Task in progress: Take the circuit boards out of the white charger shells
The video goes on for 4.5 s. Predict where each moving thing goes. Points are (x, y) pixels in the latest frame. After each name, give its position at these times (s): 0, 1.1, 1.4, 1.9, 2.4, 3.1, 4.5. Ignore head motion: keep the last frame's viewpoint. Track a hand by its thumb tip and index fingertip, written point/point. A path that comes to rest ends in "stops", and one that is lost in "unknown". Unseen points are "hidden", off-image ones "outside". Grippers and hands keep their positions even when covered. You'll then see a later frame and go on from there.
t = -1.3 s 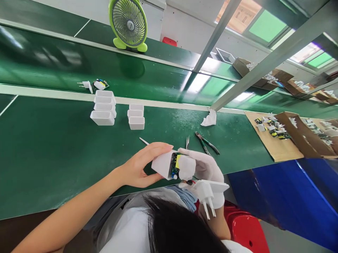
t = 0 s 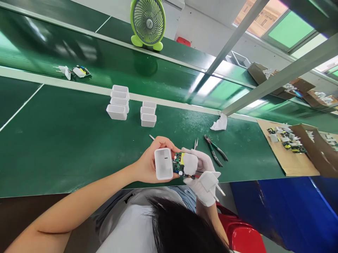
white charger shell: (164, 164) (171, 164) (171, 164) (172, 163) (172, 162) (172, 164) (177, 174)
circuit board with white plug cap: (187, 166) (191, 170) (191, 170) (191, 168) (190, 166) (190, 169) (188, 201)
left hand: (177, 182)/(172, 151) (180, 182)/(185, 153) (181, 182)/(185, 153) (179, 179)/(185, 153) (180, 175)/(184, 151) (181, 179)/(184, 153) (175, 197)/(188, 171)
right hand: (183, 180)/(191, 152) (186, 182)/(196, 156) (187, 180)/(197, 157) (182, 183)/(195, 154) (182, 177)/(195, 152) (183, 180)/(194, 154) (178, 192)/(186, 160)

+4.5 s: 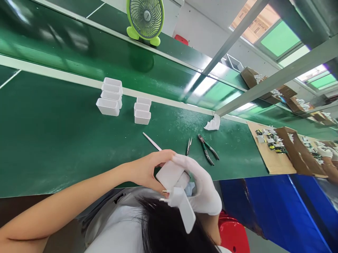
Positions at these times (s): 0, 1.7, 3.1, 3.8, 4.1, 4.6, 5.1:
white charger shell: (170, 174) (180, 182) (174, 159) (176, 160) (174, 164) (171, 163) (172, 160)
circuit board with white plug cap: (181, 200) (180, 173) hidden hidden (186, 159) hidden hidden
left hand: (168, 196)/(182, 170) (177, 193)/(192, 183) (161, 141)/(160, 146) (162, 142)/(161, 147) (170, 172)/(176, 149) (167, 177)/(173, 147) (167, 174)/(174, 147)
right hand: (170, 192)/(180, 159) (173, 178)/(179, 168) (180, 165)/(174, 160) (181, 165)/(176, 161) (181, 164)/(183, 157) (175, 158)/(167, 157) (175, 156)/(166, 153)

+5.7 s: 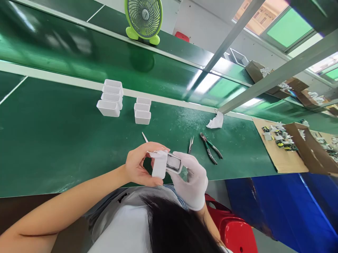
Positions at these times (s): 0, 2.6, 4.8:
white charger shell: (173, 164) (169, 154) outside
circuit board with white plug cap: (160, 164) (158, 150) hidden
left hand: (163, 187)/(164, 150) (158, 163)/(159, 140) unknown
right hand: (169, 168)/(172, 158) (168, 154)/(170, 140) (187, 118)/(186, 114)

